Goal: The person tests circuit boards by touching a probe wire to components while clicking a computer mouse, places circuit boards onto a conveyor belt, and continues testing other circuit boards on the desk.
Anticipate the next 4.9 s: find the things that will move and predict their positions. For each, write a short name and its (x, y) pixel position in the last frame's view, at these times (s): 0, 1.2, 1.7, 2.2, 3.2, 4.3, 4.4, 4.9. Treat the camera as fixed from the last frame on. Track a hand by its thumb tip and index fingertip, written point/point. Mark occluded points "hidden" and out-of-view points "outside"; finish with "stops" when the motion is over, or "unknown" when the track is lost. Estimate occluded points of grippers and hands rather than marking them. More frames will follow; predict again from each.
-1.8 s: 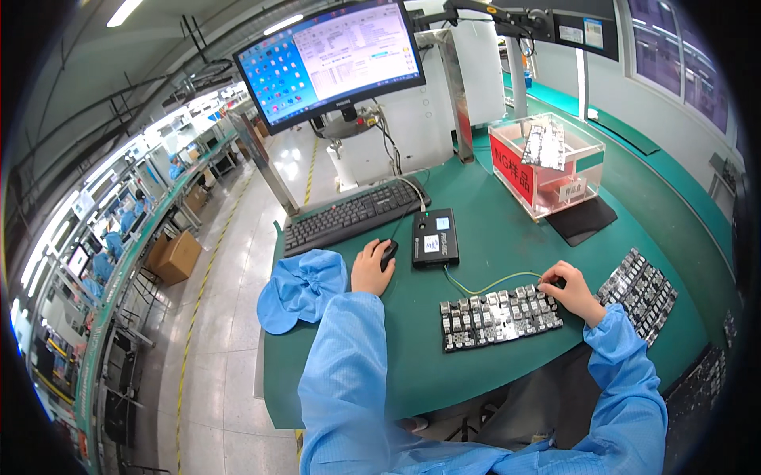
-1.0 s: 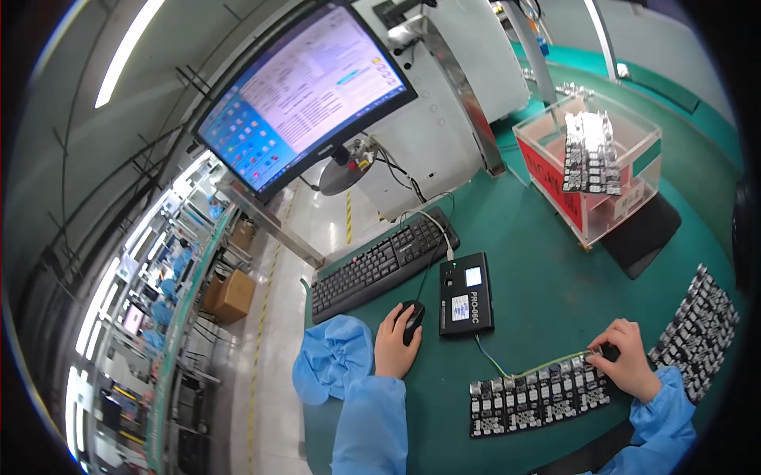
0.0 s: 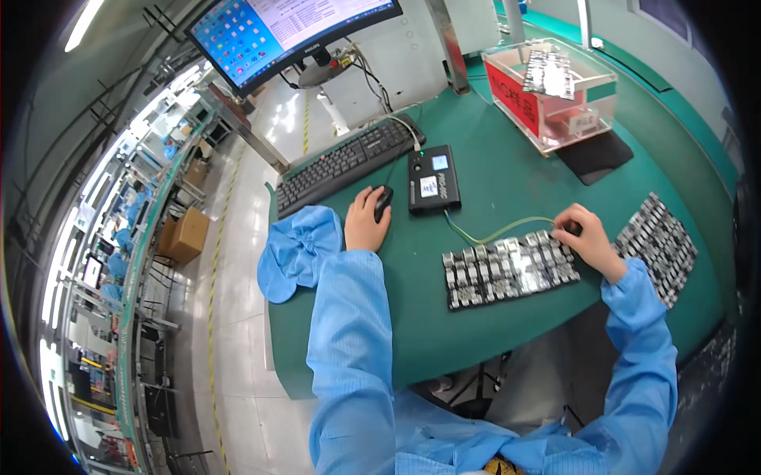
black computer mouse: (382, 202) (383, 202) (383, 203) (380, 206) (372, 214) stops
test probe with green-yellow wire: (570, 228) (569, 226) (570, 227) (570, 226) (567, 228) (545, 229) (549, 229) (562, 228)
black circuit board panel: (640, 235) (640, 235) (640, 235) (640, 235) (640, 235) (656, 192) (677, 183) (464, 357)
right hand: (556, 237)/(558, 229) (553, 232)/(556, 227) (553, 233)/(556, 228) (554, 232)/(557, 228) (549, 235)/(552, 229) (531, 238)/(535, 231) (561, 214)/(571, 215) (548, 233)/(551, 228)

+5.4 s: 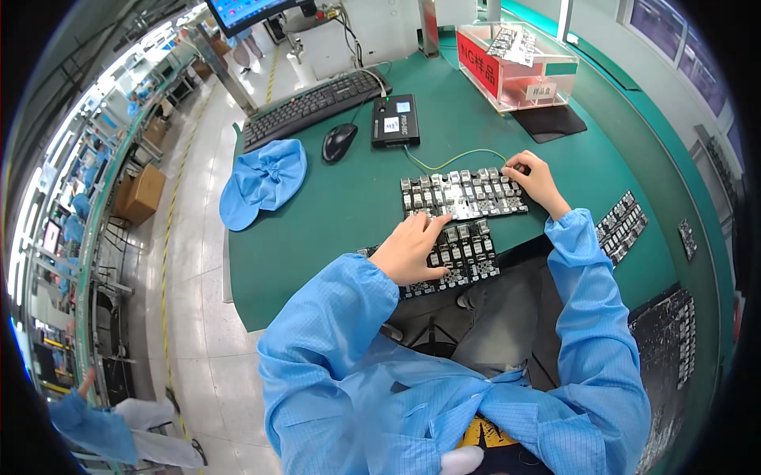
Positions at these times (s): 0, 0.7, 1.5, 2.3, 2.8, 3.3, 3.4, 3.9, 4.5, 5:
black computer mouse: (339, 142) (339, 142) (347, 141) (350, 140) (353, 136) (356, 140) (353, 140) (342, 145) stops
test probe with green-yellow wire: (518, 169) (521, 170) (423, 209) (419, 218) (417, 218) (418, 222) (415, 221) (404, 219) hidden hidden
black circuit board panel: (464, 196) (464, 196) (464, 196) (464, 196) (464, 196) (464, 196) (464, 196) (467, 169) (563, 134) (639, 162)
black circuit board panel: (434, 260) (436, 249) (444, 237) stops
left hand: (442, 272)/(448, 217) (449, 282)/(464, 226) (355, 142)/(349, 127) (357, 150)/(352, 128) (358, 143)/(354, 122) (362, 148)/(356, 126) (361, 146)/(354, 124) (438, 178)/(438, 143) (522, 146)/(525, 108) (619, 141)/(623, 146)
right hand: (506, 171)/(509, 169) (506, 172)/(510, 169) (405, 217)/(410, 216) (402, 227)/(409, 222) (402, 226)/(410, 222) (403, 232)/(408, 225) (401, 230)/(407, 223) (392, 230)/(394, 220) (394, 219)/(387, 205) (480, 195)/(476, 182)

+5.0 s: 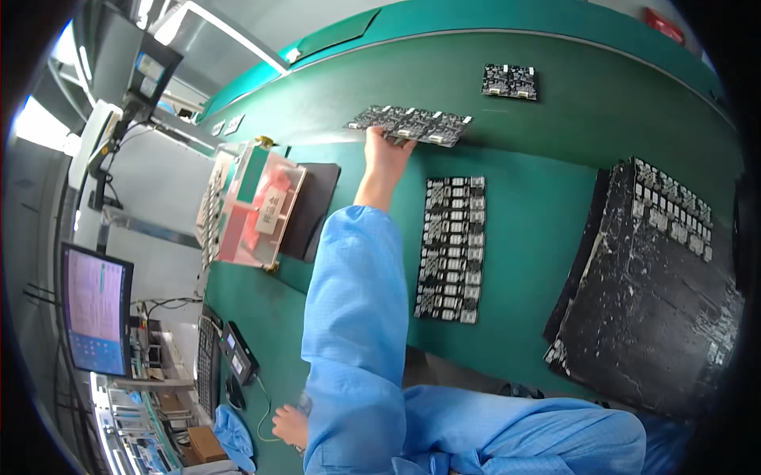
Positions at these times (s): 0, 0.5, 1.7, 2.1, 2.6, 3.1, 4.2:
black circuit board panel: (408, 123) (398, 83) (368, 96) (335, 124) stops
black circuit board panel: (451, 249) (451, 249) (451, 249) (451, 249) (451, 249) (455, 235) (242, 298)
left hand: (379, 120)/(392, 113) (402, 95)/(378, 98) (429, 92)/(404, 73) (406, 203)/(397, 162) (355, 382)/(344, 355) (507, 247)/(444, 208) (217, 311)/(234, 285)
right hand: (325, 342)/(316, 331) (326, 320)/(319, 307) (316, 338)/(313, 322) (295, 404)/(286, 387) (302, 415)/(297, 408) (296, 425)/(295, 420) (299, 419)/(298, 412)

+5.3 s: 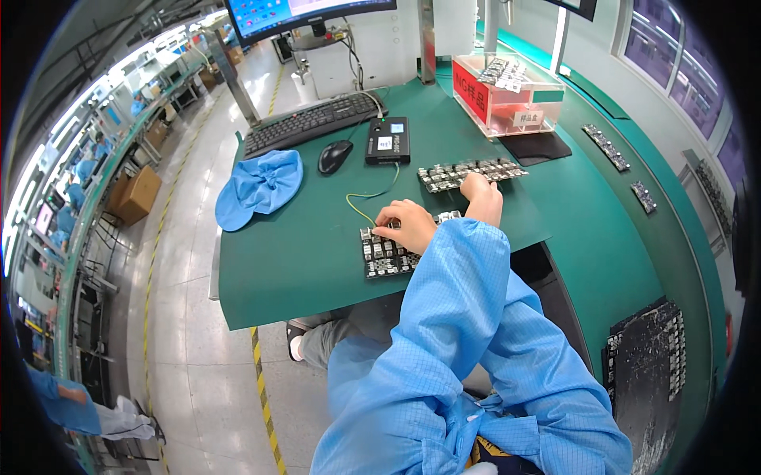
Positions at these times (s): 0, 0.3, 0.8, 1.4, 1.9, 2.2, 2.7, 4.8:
test probe with green-yellow wire: (390, 224) (411, 226) (418, 228) (427, 230) stops
black circuit board panel: (472, 175) (487, 183) (498, 189) stops
left hand: (502, 178)/(500, 172) (495, 178)/(493, 176) (338, 155)/(398, 108) (169, 309)/(114, 315) (157, 281)/(101, 280) (158, 281)/(103, 280) (158, 286)/(102, 281) (173, 299)/(102, 292)
right hand: (415, 230)/(420, 225) (396, 233)/(402, 228) (411, 230)/(416, 226) (413, 238)/(418, 233) stops

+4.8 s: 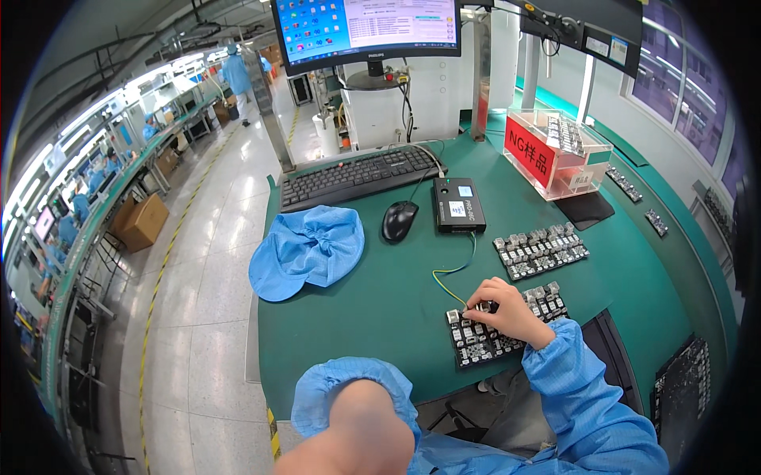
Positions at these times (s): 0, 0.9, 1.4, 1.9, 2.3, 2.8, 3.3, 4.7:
test probe with green-yellow wire: (484, 308) (479, 307) (484, 308) (483, 309) (480, 306) (478, 308) (477, 304) (516, 296)
right hand: (468, 316)/(473, 309) (462, 315)/(467, 309) (467, 317)/(472, 311) (467, 318)/(471, 312) (465, 316)/(469, 308) (461, 318)/(466, 311) (460, 313)/(465, 307) (497, 307)/(502, 301)

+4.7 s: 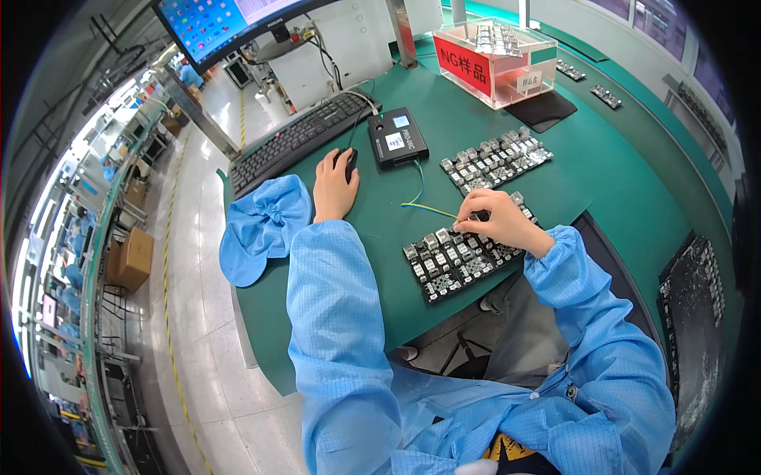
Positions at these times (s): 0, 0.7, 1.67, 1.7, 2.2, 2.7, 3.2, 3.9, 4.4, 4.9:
black computer mouse: (347, 164) (347, 161) (354, 164) (352, 165) (341, 175) (356, 218) (356, 201) stops
left hand: (355, 171)/(349, 150) (354, 170)/(349, 148) (361, 171)/(351, 148) (360, 171)/(350, 148) (350, 182)/(336, 156) (364, 228)/(357, 201) (365, 206)/(356, 182) (365, 208)/(360, 188) stops

